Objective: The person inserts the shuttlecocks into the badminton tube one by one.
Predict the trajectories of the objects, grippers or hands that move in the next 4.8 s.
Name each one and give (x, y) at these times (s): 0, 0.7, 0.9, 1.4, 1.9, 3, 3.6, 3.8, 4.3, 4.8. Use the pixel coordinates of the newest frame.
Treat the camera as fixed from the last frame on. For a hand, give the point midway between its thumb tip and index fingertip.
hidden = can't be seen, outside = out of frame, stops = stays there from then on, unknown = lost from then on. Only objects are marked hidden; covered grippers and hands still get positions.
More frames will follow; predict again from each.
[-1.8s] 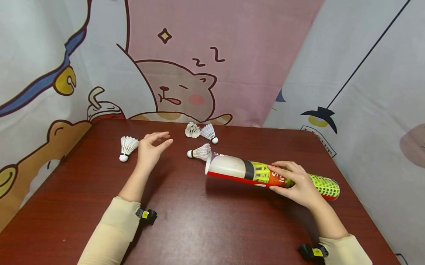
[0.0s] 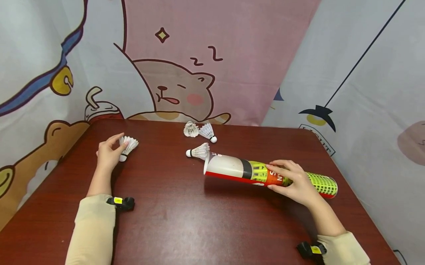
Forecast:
white feather shuttlecock: (127, 146) (125, 152) (125, 154) (128, 152) (148, 142) (185, 148) (197, 155) (200, 157) stops
left hand: (129, 138) (124, 142) (124, 144) (128, 143) (144, 136) (179, 140) (193, 148) (196, 151) (199, 153) (202, 155)

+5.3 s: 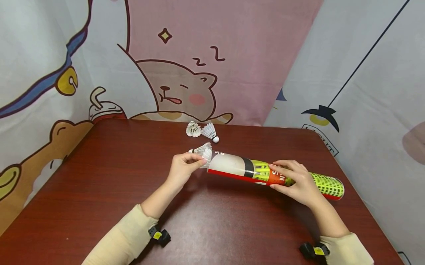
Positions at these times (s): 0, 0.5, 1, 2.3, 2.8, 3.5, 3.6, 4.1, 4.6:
left hand: (210, 161) (212, 166) (213, 169) (204, 154) (196, 139) (191, 128) stops

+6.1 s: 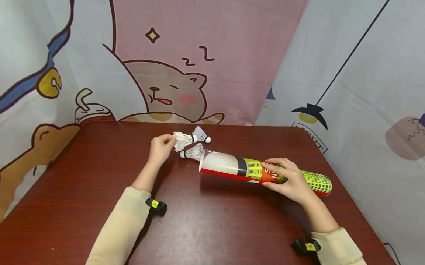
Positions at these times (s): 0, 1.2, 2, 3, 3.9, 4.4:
off-white feather shuttlecock: (184, 140) (195, 161) (199, 165) hidden hidden hidden
left hand: (180, 139) (195, 157) (204, 160) (208, 163) (199, 142) (197, 135)

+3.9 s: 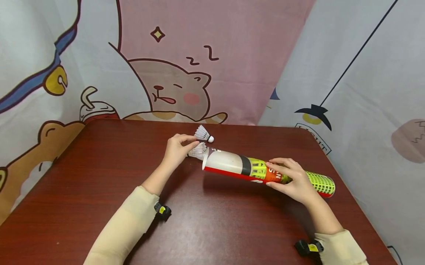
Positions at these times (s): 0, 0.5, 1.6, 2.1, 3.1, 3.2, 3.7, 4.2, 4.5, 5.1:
white plastic shuttlecock: (204, 134) (204, 134) (204, 135) (200, 135) (200, 134) (198, 136) (195, 144) (197, 153) (200, 156) (203, 159)
left hand: (202, 141) (200, 134) (201, 136) (199, 136) (196, 137) (194, 138) (189, 148) (193, 157) (199, 161) (209, 167)

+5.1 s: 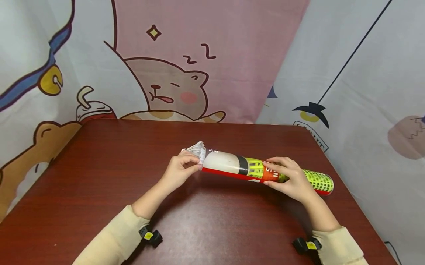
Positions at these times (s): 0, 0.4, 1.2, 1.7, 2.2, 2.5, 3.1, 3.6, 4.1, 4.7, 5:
yellow and red shuttlecock tube: (266, 170) (266, 170) (268, 170) (269, 169) (271, 168) (274, 167) (279, 165) stops
left hand: (207, 166) (208, 165) (215, 164) (212, 160) (209, 155) (206, 152) (207, 148) (208, 145) (207, 146) (203, 148) (200, 148)
right hand: (270, 174) (270, 174) (272, 173) (273, 173) (275, 172) (278, 171) (283, 169) stops

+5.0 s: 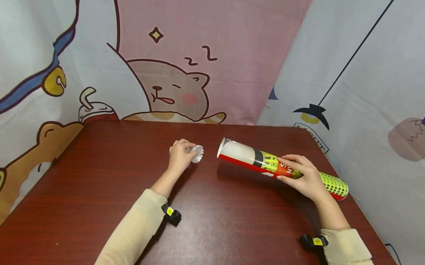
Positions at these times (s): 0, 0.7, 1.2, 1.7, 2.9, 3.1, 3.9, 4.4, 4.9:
yellow and red shuttlecock tube: (280, 166) (280, 166) (279, 166) (279, 167) (275, 169) stops
white feather shuttlecock: (196, 153) (193, 153) (190, 150) (188, 147) (202, 151) (203, 153) (206, 157) stops
left hand: (201, 148) (196, 144) (192, 141) (190, 138) (203, 142) (205, 144) (209, 154) (210, 155) (213, 155)

